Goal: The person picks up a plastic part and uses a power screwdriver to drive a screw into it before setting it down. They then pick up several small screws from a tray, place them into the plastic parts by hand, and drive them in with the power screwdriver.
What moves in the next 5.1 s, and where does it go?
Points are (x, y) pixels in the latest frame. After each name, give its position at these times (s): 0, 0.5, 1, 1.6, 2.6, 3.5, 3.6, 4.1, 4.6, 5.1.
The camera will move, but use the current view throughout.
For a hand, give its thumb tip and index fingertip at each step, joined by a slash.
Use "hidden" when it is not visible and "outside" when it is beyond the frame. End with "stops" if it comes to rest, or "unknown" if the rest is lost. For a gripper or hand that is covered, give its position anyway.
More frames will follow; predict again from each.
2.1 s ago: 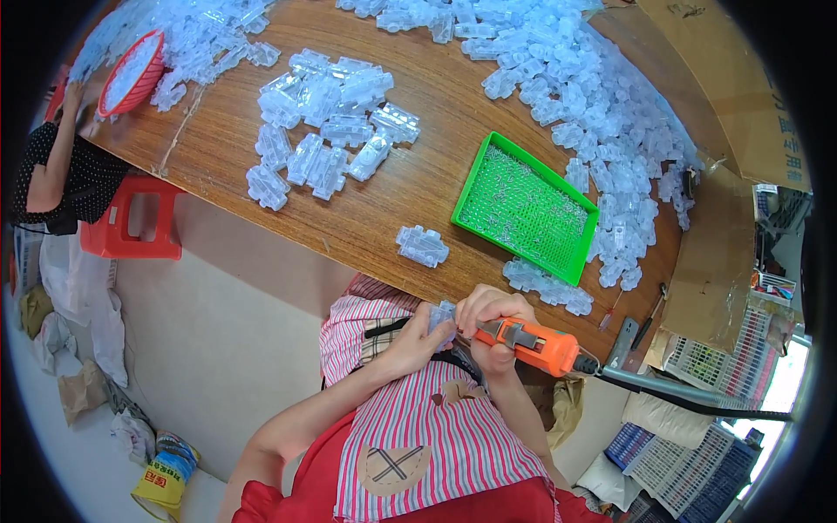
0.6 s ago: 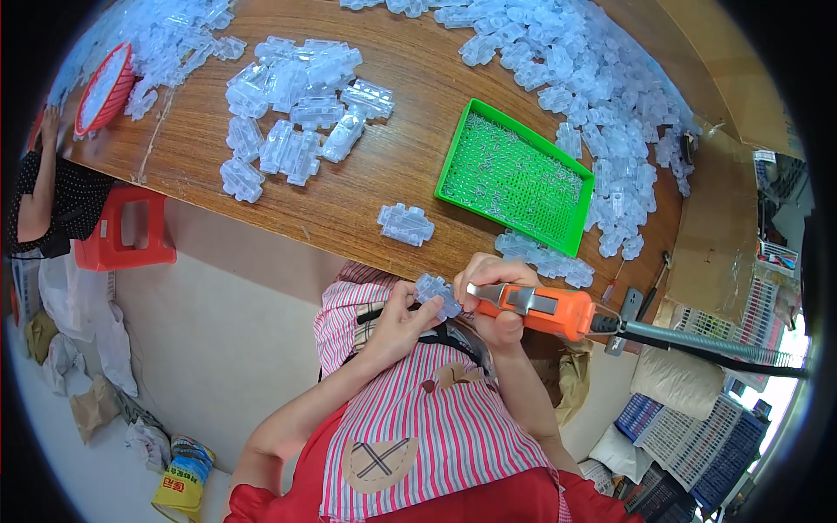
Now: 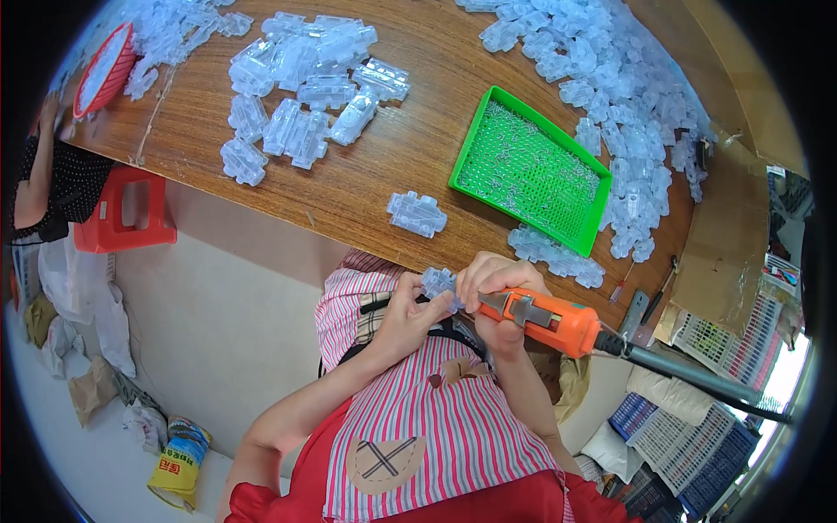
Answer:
orange power screwdriver: (547, 320) (599, 324) (566, 316) (548, 319) (659, 291) (678, 353) (673, 344) (664, 335) (600, 334) (569, 324)
clear plastic hinge part: (441, 286) (436, 289) (434, 285) (437, 283) (416, 254) hidden hidden hidden hidden hidden
clear plastic hinge part: (528, 243) (528, 243) (528, 243) (528, 243) (528, 243) (540, 244) (537, 242) (521, 261) (432, 299) (440, 287)
left hand: (444, 295)/(433, 282) (439, 295)/(423, 280) (440, 289)/(424, 280) (442, 291)/(427, 281) (409, 266)/(406, 238) (527, 262)/(541, 249) (523, 258)/(538, 240) (512, 274)/(522, 251) (441, 292)/(437, 289) (447, 293)/(442, 287)
right hand: (502, 341)/(484, 283) (578, 349)/(526, 274) (544, 339)/(497, 273) (502, 336)/(483, 279) (643, 279)/(628, 249) (668, 352)/(659, 313) (662, 342)/(652, 303) (660, 340)/(642, 293) (588, 356)/(552, 285) (549, 344)/(509, 278)

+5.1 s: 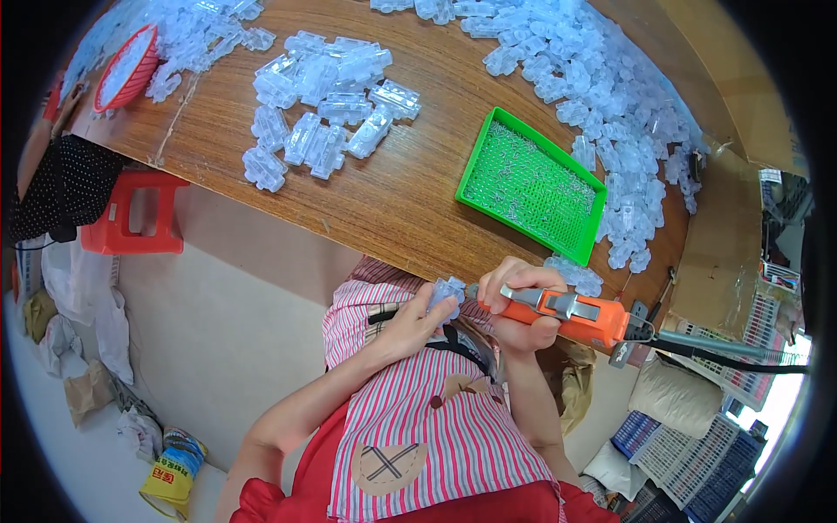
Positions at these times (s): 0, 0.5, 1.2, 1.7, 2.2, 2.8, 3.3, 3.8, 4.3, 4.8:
orange power screwdriver: (570, 315) (546, 322) (586, 315) (567, 309) (547, 316) (588, 316) (557, 311) (533, 313) (672, 236) (679, 292)
clear plastic hinge part: (446, 295) (448, 294) (453, 290) (453, 290) (450, 286) (442, 289) (443, 292) (443, 295) (544, 364) hidden
left hand: (452, 301)/(447, 298) (452, 302)/(446, 302) (452, 299)/(443, 291) (454, 298)/(442, 293) (455, 300)/(445, 293) (447, 296)/(436, 287) (451, 300)/(437, 290) (452, 305)/(435, 297) (534, 375)/(540, 342) (552, 278)/(560, 264)
right hand: (552, 333)/(513, 276) (508, 339)/(490, 285) (568, 336)/(526, 273) (543, 328)/(502, 274) (502, 333)/(483, 278) (569, 337)/(526, 272) (527, 325)/(496, 277) (488, 335)/(477, 279) (664, 222)/(636, 211) (673, 276)/(658, 260)

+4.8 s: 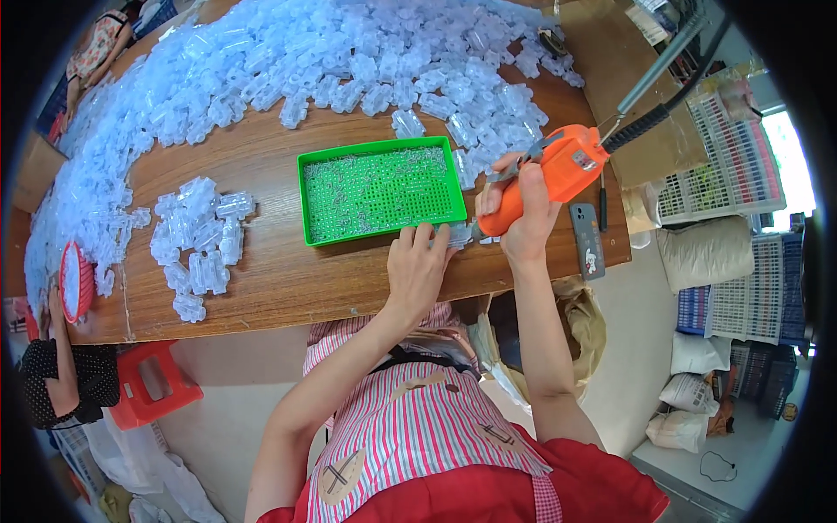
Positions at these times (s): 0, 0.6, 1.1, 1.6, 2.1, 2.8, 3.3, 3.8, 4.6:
orange power screwdriver: (549, 175) (538, 193) (411, 287) (383, 292) (377, 309) (395, 291) (384, 313) (401, 271) (386, 311)
clear plastic hinge part: (456, 237) (425, 276) (361, 330) (361, 324) (357, 323) (358, 316) (356, 316) (348, 322) (348, 325)
left hand: (450, 250)/(445, 233) (428, 291)/(406, 270) (364, 329)/(375, 325) (367, 324)/(377, 320) (367, 325)/(374, 328) (364, 322)/(363, 317) (367, 325)/(363, 321) (358, 325)/(352, 321) (364, 327)/(352, 327)
right hand: (523, 168)/(503, 165) (525, 188)/(488, 183) (399, 317)/(359, 281) (366, 323)/(342, 293) (354, 348)/(334, 305) (377, 321)/(346, 290) (353, 341)/(344, 304) (388, 301)/(356, 261) (355, 340)/(346, 303)

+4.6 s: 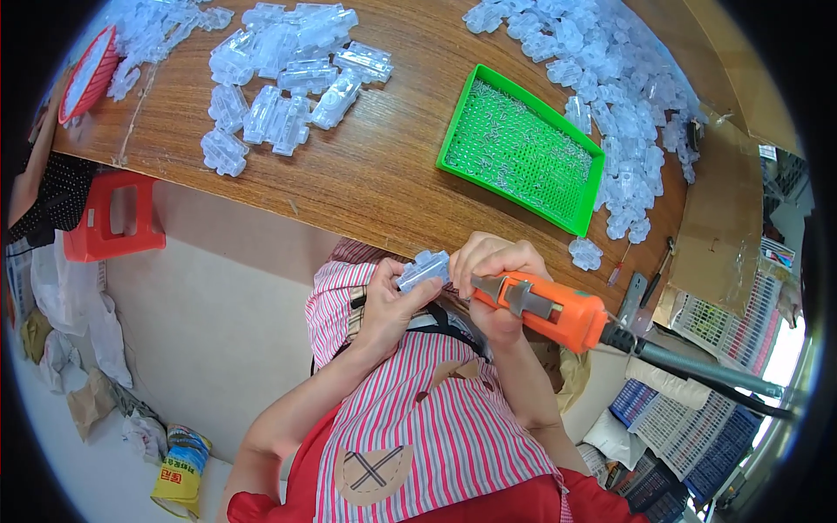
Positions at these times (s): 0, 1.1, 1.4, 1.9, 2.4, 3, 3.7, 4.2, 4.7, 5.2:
orange power screwdriver: (549, 309) (716, 279) (717, 246) (700, 236) (577, 276) (538, 293) (592, 297) (548, 293) (581, 288) (566, 296)
clear plastic hinge part: (585, 254) (585, 254) (581, 254) (470, 294) (423, 278) (425, 278) (429, 267) (429, 266) (430, 267) (421, 266)
left hand: (433, 278)/(413, 269) (560, 278)/(583, 266) (568, 258)/(595, 236) (485, 299)/(471, 279) (426, 276)/(428, 277) (430, 279)/(431, 276) (429, 272)/(422, 267) (430, 273)/(420, 267) (430, 275)/(416, 268) (425, 273)/(409, 262)
right hand: (504, 323)/(484, 264) (656, 209)/(649, 181) (683, 185)/(667, 167) (603, 187)/(591, 173) (544, 293)/(485, 229) (508, 317)/(471, 255) (585, 324)/(514, 243) (525, 322)/(477, 254) (560, 323)/(503, 240) (553, 322)/(490, 252)

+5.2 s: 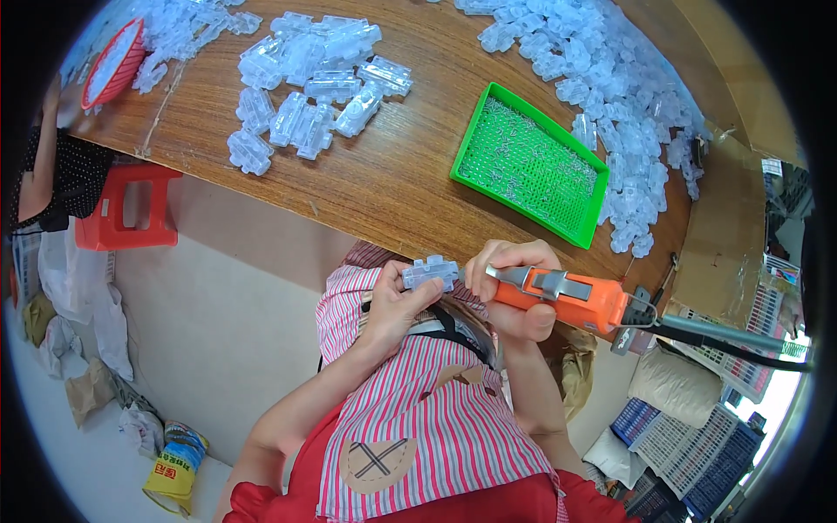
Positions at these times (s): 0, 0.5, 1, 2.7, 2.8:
orange power screwdriver: (565, 295) (534, 311) (658, 203) (729, 173) (729, 173)
clear plastic hinge part: (430, 273) (430, 273) (459, 270) hidden hidden
left hand: (433, 280)/(419, 269) (434, 280)/(420, 270) (443, 273)/(458, 261) unknown
right hand: (554, 322)/(497, 258) (497, 324)/(475, 273) (597, 176)/(592, 150) (534, 293)/(514, 289) (534, 290)/(515, 287)

